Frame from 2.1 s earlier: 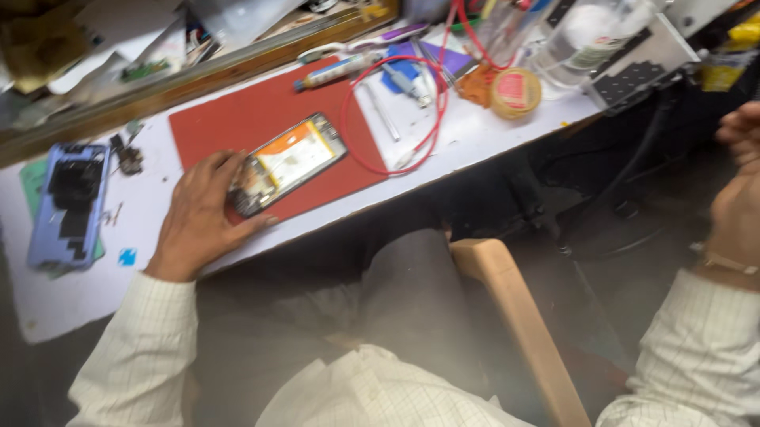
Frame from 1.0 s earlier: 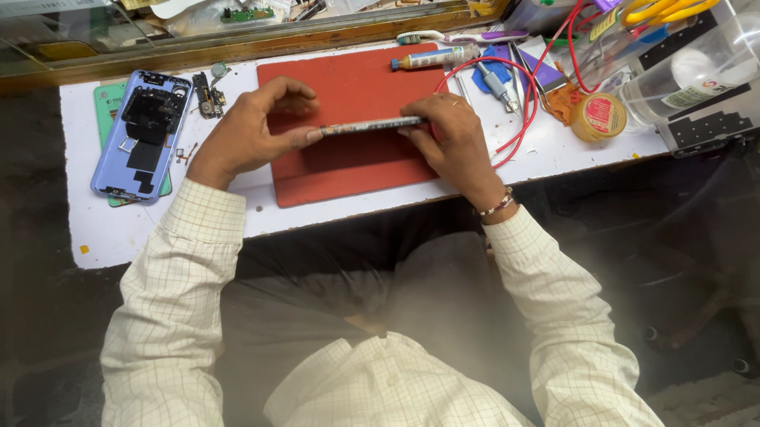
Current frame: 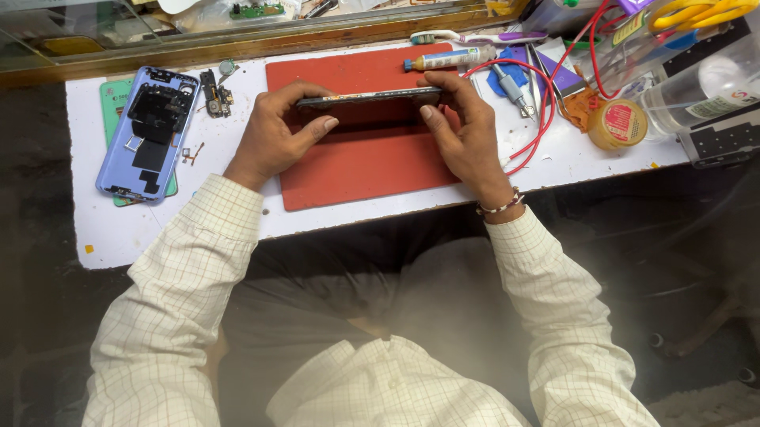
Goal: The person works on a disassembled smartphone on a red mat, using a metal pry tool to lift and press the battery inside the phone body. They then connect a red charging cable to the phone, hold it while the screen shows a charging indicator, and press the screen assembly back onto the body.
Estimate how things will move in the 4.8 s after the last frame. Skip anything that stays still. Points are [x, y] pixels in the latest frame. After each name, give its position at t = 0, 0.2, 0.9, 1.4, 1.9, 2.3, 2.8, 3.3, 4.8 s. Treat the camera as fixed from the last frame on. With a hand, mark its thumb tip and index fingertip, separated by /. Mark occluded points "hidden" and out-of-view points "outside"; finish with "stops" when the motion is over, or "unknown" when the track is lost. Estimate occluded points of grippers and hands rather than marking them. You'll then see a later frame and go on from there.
disassembled black smartphone: [369, 101] [370, 106] [370, 119] [371, 119] [389, 134] [390, 135] [388, 134] [391, 136] [385, 113]
red charging cable: [546, 109] [546, 109] [540, 106] [543, 104] [547, 101] [548, 101] [560, 86] [557, 99] [547, 101]
left hand: [336, 122]/[331, 103] [336, 124]/[331, 104] [338, 135]/[345, 109] [339, 136]/[343, 93] [369, 135]/[391, 103] [379, 142]/[395, 119] [371, 148]/[396, 121] [380, 146]/[399, 124] [390, 129]/[376, 106]
right hand: [422, 104]/[425, 68] [481, 87]/[485, 61] [513, 168]/[506, 156] [512, 167]/[509, 152] [504, 156]/[505, 151] [517, 166]/[510, 156] [512, 127]/[518, 121] [478, 140]/[481, 126] [461, 124]/[466, 100]

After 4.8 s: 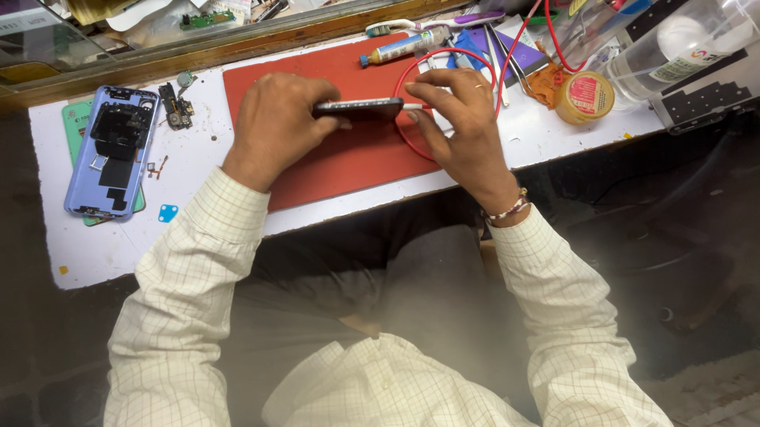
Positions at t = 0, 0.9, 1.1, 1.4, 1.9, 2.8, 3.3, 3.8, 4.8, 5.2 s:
disassembled black smartphone: [338, 109] [325, 91] stops
red charging cable: [496, 81] [482, 73] stops
left hand: [346, 124]/[329, 102] [260, 38]/[309, 68] [252, 32]/[307, 64] [252, 33]/[306, 56] [270, 46]/[307, 62] [254, 34]/[309, 64] stops
right hand: [412, 112]/[411, 87] [381, 276]/[390, 271] [380, 267]/[387, 265] [375, 260]/[379, 253] [368, 260]/[376, 255] stops

